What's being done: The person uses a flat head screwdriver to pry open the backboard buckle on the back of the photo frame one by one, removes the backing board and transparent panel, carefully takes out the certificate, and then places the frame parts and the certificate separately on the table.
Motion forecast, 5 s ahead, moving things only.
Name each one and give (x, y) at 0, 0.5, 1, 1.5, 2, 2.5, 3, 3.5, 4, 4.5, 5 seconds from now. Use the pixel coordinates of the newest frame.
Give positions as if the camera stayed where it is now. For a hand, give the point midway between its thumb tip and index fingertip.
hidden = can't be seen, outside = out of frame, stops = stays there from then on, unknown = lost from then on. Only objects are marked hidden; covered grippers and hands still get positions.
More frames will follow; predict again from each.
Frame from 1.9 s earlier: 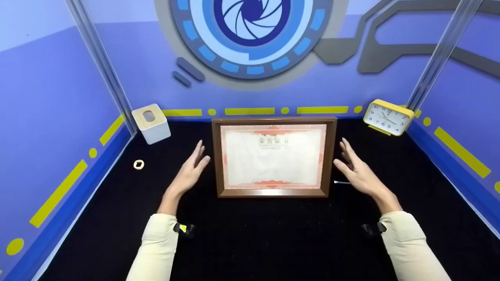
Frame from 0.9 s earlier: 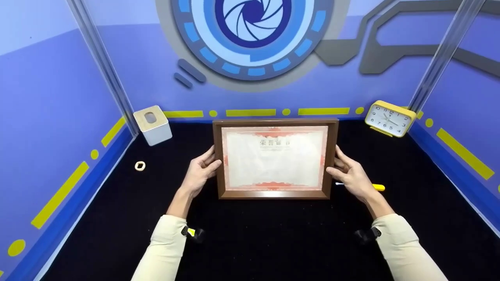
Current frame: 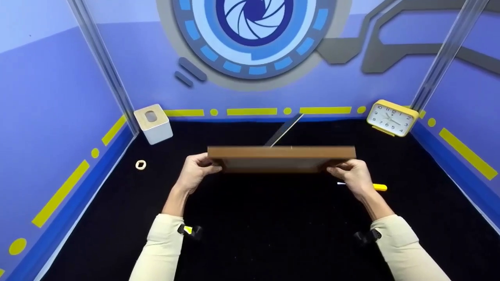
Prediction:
brown wooden photo frame: (280, 158) (273, 166) (277, 175) (274, 180) (273, 185) (271, 187) stops
left hand: (225, 165) (221, 166) (226, 172) (228, 179) (230, 187) (230, 189) stops
right hand: (329, 168) (329, 163) (326, 171) (318, 177) (317, 187) (316, 194) (317, 194) (317, 194) (318, 194) (323, 190) (356, 183)

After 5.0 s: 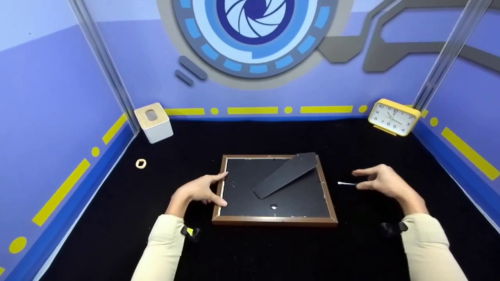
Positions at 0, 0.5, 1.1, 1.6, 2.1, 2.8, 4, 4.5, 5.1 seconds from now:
yellow-handled flat head screwdriver: (352, 184) (364, 185) (361, 176) (347, 165) (318, 167) (272, 174) (245, 178) (240, 173) (229, 166)
right hand: (356, 183) (369, 188) (365, 180) (351, 170) (324, 171) (279, 178) (253, 181) (248, 174) (241, 167)

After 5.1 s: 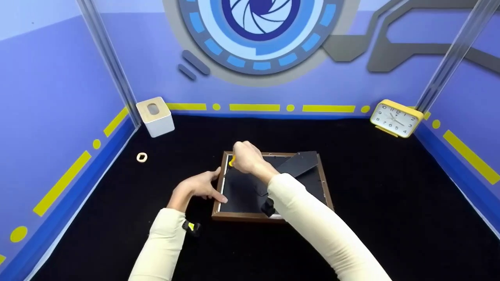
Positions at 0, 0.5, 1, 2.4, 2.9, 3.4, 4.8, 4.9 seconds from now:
yellow-handled flat head screwdriver: (231, 163) (235, 162) (238, 160) (318, 160) (327, 159) (329, 160) (324, 177) (325, 179)
right hand: (242, 164) (229, 161) (245, 163) (322, 164) (332, 161) (333, 164) (320, 179) (320, 182)

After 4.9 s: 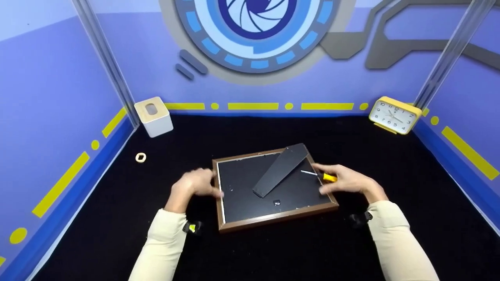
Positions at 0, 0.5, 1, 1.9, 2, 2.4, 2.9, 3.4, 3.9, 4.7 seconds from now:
yellow-handled flat head screwdriver: (324, 176) (324, 184) (325, 170) (305, 176) (311, 181) (306, 180) (307, 179) (307, 178) (313, 166) (307, 160)
left hand: (223, 185) (225, 167) (230, 186) (240, 182) (240, 182) (236, 186) stops
right hand: (318, 180) (321, 192) (318, 176) (306, 184) (309, 186) (306, 185) (304, 184) (304, 186) (315, 172) (311, 164)

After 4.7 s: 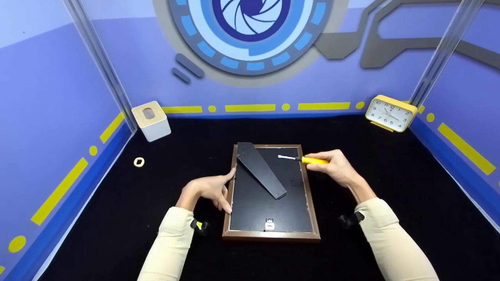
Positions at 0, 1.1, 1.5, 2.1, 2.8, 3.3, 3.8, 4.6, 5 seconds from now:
yellow-handled flat head screwdriver: (305, 160) (260, 173) (256, 173) (255, 173) (244, 167) (235, 167) (244, 169) (258, 170) (292, 164)
right hand: (308, 164) (265, 177) (262, 178) (262, 178) (251, 171) (243, 169) (237, 168) (268, 175) (290, 169)

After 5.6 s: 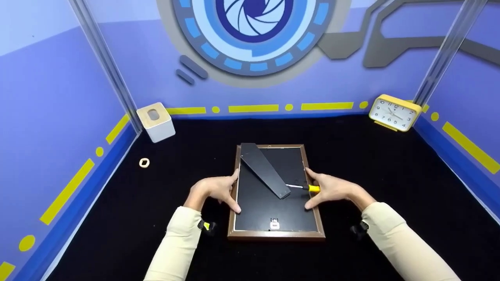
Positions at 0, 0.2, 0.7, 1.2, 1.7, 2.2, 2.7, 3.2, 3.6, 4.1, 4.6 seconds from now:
yellow-handled flat head screwdriver: (309, 188) (308, 181) (322, 206) (334, 193) (324, 184) (322, 177) (322, 172) (326, 161) (296, 161) (266, 176) (253, 178)
left hand: (243, 190) (243, 195) (238, 155) (233, 166) (223, 177) (227, 186) stops
right hand: (308, 188) (305, 183) (317, 213) (329, 202) (323, 187) (321, 184) (322, 179) (324, 166) (300, 168) (272, 178) (258, 180)

